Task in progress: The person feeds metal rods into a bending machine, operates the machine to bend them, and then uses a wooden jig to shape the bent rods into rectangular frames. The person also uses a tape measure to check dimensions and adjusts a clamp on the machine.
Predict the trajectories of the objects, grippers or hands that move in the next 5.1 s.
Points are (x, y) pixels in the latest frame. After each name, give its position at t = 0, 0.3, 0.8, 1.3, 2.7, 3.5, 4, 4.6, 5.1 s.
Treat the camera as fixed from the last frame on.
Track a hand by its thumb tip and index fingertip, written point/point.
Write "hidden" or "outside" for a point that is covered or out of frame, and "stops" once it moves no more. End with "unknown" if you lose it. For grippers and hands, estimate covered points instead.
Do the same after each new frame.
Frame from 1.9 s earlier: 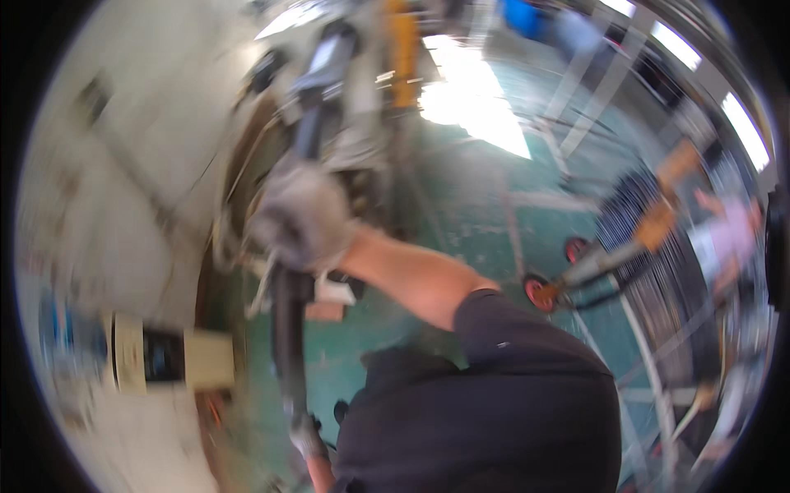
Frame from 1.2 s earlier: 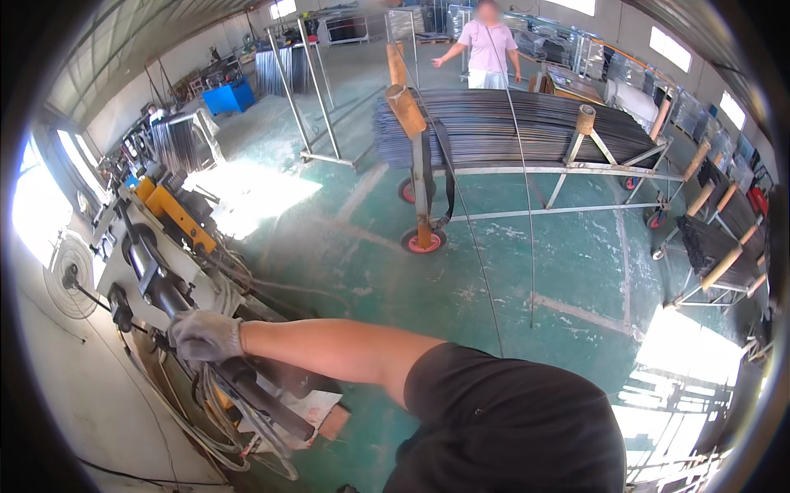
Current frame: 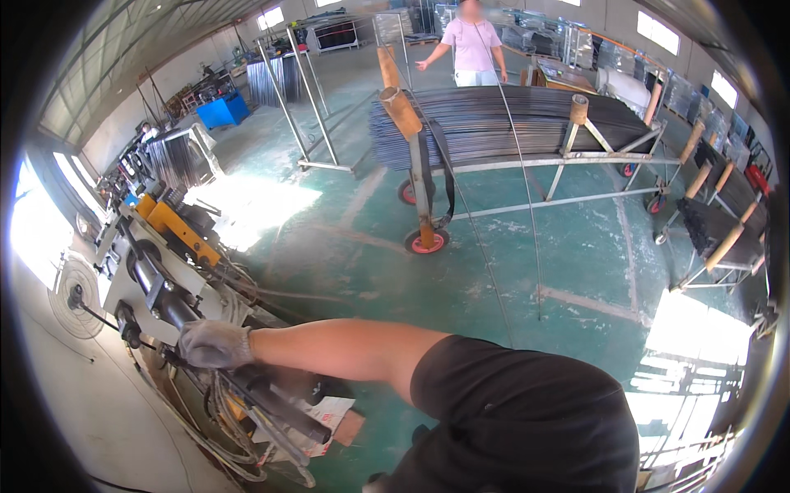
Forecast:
left hand: (373, 462)/(375, 462) (371, 421)/(373, 423) (383, 359)/(384, 362) (383, 354)/(384, 357) (444, 199)/(440, 198) (446, 212)/(443, 213) (428, 285)/(421, 285) (426, 462)/(422, 461) outside
right hand: (194, 364)/(197, 363) (192, 382)/(186, 379) (188, 404)/(174, 403) (185, 340)/(153, 332) (423, 200)/(417, 203) (415, 213)/(412, 199) (409, 236)/(413, 246) (400, 359)/(404, 352) (351, 459)/(355, 452)

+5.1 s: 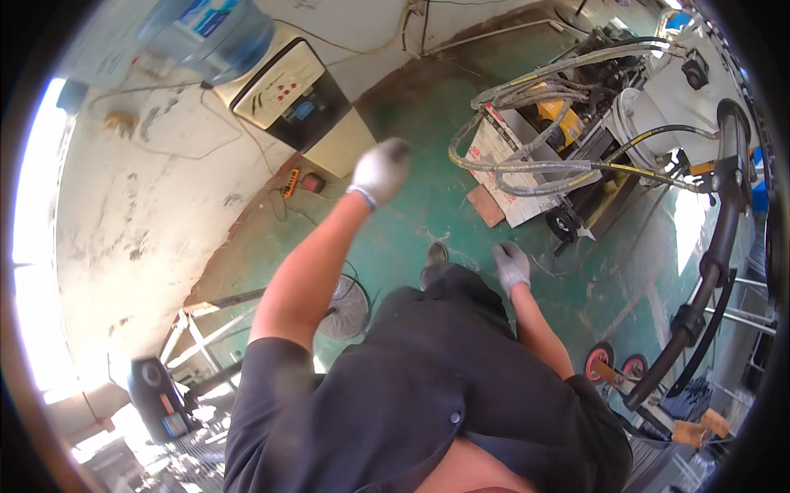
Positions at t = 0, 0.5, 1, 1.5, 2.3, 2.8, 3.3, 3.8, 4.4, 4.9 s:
silver L-shaped hex key: hidden hidden hidden (485, 186) (461, 145) (449, 138) (424, 124) (497, 228) (589, 347) (643, 381)
left hand: (404, 156)/(404, 147) (340, 60)/(348, 54) (294, 49)/(296, 44) (325, 42)/(320, 41) (338, 44)/(333, 43) (322, 44)/(315, 45) (326, 41)/(322, 41) (347, 85)/(349, 85) (557, 210)/(556, 215) (644, 252)/(642, 254)
right hand: (497, 245)/(498, 248) (450, 163)/(452, 170) (429, 133)/(430, 137) (461, 172)/(462, 174) (456, 149)/(456, 156) (407, 140)/(405, 145) (416, 143)/(415, 151) (488, 235)/(487, 239) (586, 353)/(586, 346) (645, 386)/(649, 380)

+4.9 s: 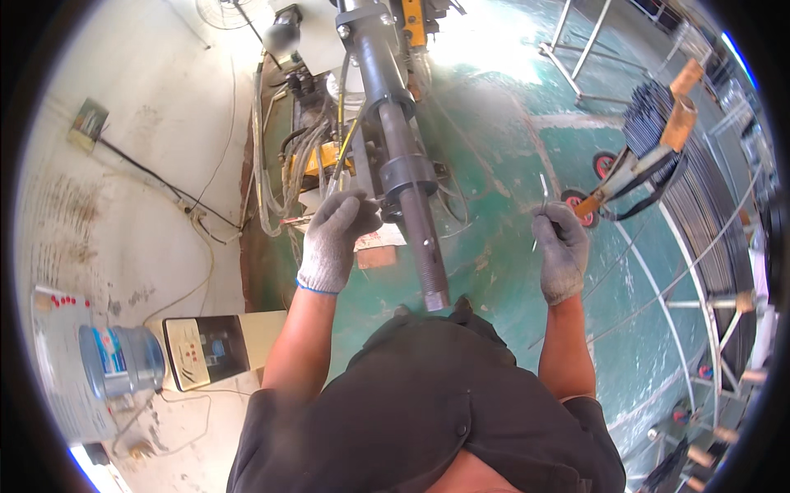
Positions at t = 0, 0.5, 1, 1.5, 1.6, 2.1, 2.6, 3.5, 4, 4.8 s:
silver L-shaped hex key: (543, 212) (402, 250) (355, 212) (357, 187) (360, 183) (372, 165) (373, 145) (328, 165) (332, 168) (334, 165)
left hand: (352, 201)/(365, 196) (397, 256)/(415, 258) (325, 212)/(338, 209) (326, 188)/(340, 182) (327, 183)/(342, 177) (341, 161)/(355, 156) (342, 139)/(354, 137) (369, 180)/(371, 174) (368, 183)/(378, 184) (381, 176)/(388, 178)
right hand: (539, 219)/(537, 210) (430, 240)/(432, 232) (402, 201)/(393, 199) (407, 195)/(400, 184) (407, 193)/(401, 182) (408, 187)/(412, 178) (406, 188)/(412, 177) (384, 199)/(386, 197) (384, 192)/(390, 185) (435, 178)/(430, 143)

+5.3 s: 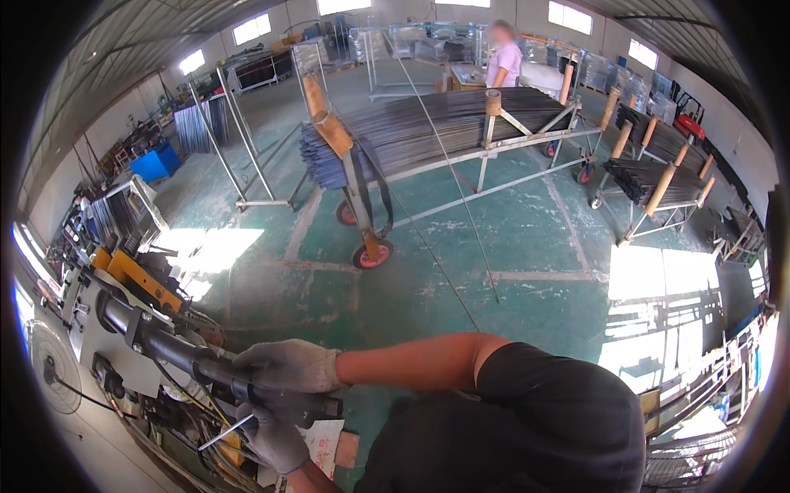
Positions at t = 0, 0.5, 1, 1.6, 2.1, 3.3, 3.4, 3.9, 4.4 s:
silver L-shaped hex key: (230, 429) (232, 430) (236, 416) (233, 405) (253, 413) (262, 416) (251, 415) (230, 399) (232, 388)
left hand: (252, 405)/(254, 401) (264, 403)/(262, 400) (269, 389)/(267, 384) (269, 387)/(270, 383) (274, 391)/(275, 388) (269, 380)/(267, 377) stops
right hand: (259, 379)/(244, 363) (290, 343)/(273, 329) (251, 351)/(243, 341) (237, 365)/(238, 348) (235, 346)/(238, 337) (244, 349)/(240, 340) (246, 344)/(241, 335) (249, 346)/(244, 340) (251, 342)/(248, 335)

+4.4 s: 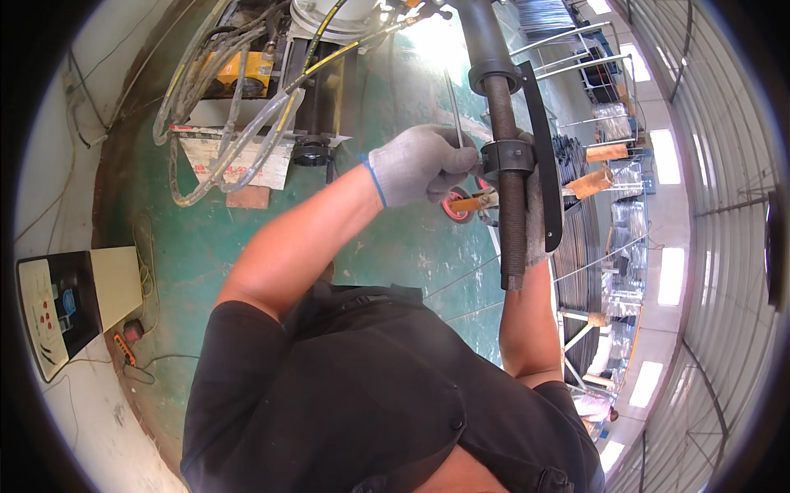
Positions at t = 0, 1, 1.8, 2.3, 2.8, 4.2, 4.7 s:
silver L-shaped hex key: (454, 108) (417, 103) (417, 97) (401, 118) (357, 125) (387, 125) (389, 123)
left hand: (476, 161)/(474, 165) (469, 160)/(474, 162) (470, 158)/(471, 160) (453, 168)/(453, 172) (418, 162)/(418, 160) (401, 113)/(399, 135) (398, 122)/(399, 135)

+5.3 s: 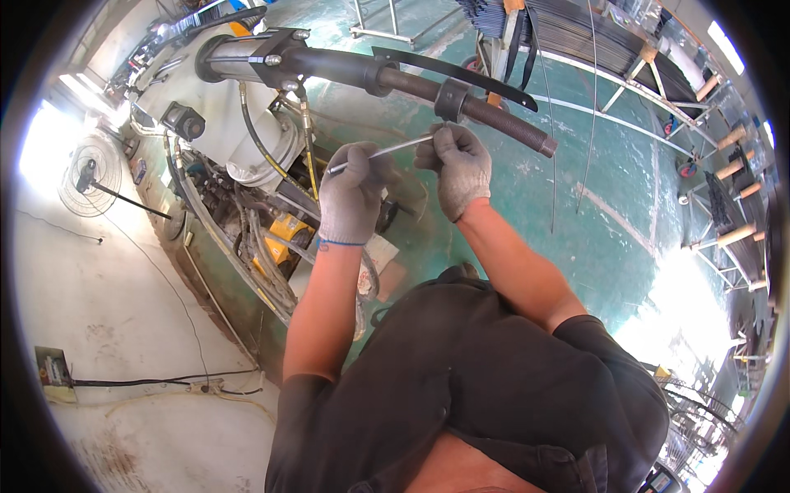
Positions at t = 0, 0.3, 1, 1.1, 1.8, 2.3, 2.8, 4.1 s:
silver L-shaped hex key: (385, 150) (380, 150) (381, 148) (381, 149) (386, 147) (396, 146) (391, 146) (416, 145)
left hand: (353, 148)/(374, 147) (357, 144)/(371, 142) (357, 142)/(372, 141) (359, 143)/(372, 143) (311, 146)/(345, 147) (306, 156)/(331, 154) (315, 137)/(328, 134) (359, 94)/(362, 89)
right hand: (439, 129)/(431, 131) (440, 130)/(432, 133) (442, 129)/(434, 134) (443, 129)/(435, 134) (445, 131)/(436, 134) (493, 69)/(454, 81) (421, 58)/(401, 99) (428, 81)/(412, 107)

